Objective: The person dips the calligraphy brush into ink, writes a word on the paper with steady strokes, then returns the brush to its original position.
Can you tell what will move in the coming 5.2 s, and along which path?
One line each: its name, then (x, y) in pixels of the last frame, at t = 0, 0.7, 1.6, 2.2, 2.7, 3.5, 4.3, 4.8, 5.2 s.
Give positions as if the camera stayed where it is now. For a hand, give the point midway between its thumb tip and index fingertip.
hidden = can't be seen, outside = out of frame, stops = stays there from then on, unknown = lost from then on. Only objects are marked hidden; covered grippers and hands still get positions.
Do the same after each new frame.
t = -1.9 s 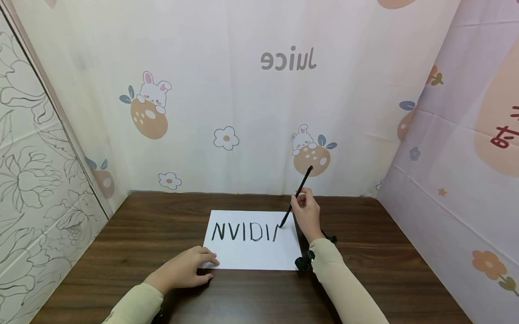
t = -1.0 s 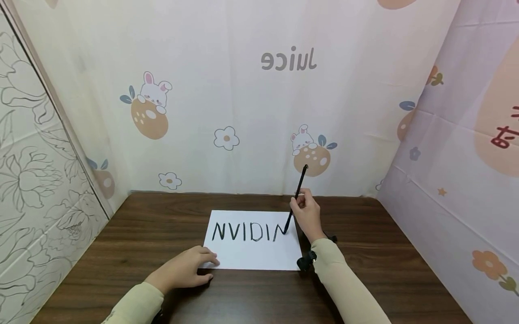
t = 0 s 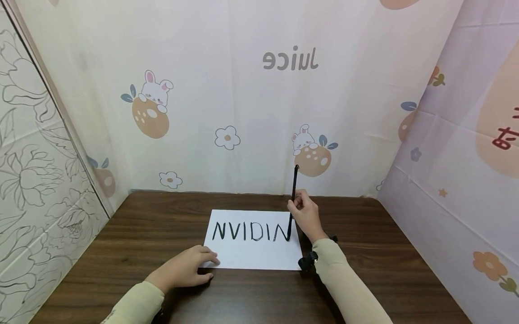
black calligraphy brush: (293, 202) (293, 200) (288, 198) (288, 200) (289, 200) (291, 200) (292, 198) (295, 196) (299, 194)
right hand: (299, 200) (299, 197) (295, 196) (293, 198) (294, 199) (297, 199) (298, 198) (301, 194) (305, 191)

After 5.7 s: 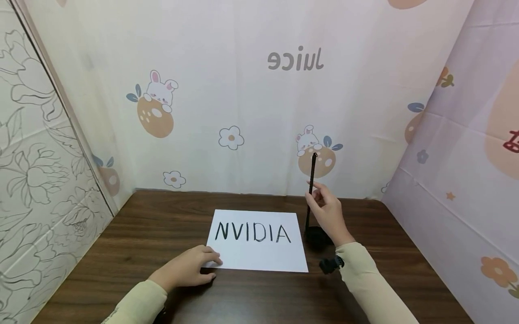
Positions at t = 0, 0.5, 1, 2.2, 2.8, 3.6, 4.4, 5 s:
black calligraphy brush: (311, 193) (321, 195) (333, 198) (335, 219) (331, 230) (331, 235) stops
right hand: (316, 190) (328, 190) (342, 192) (341, 207) (336, 217) (335, 223) (337, 223) (340, 221)

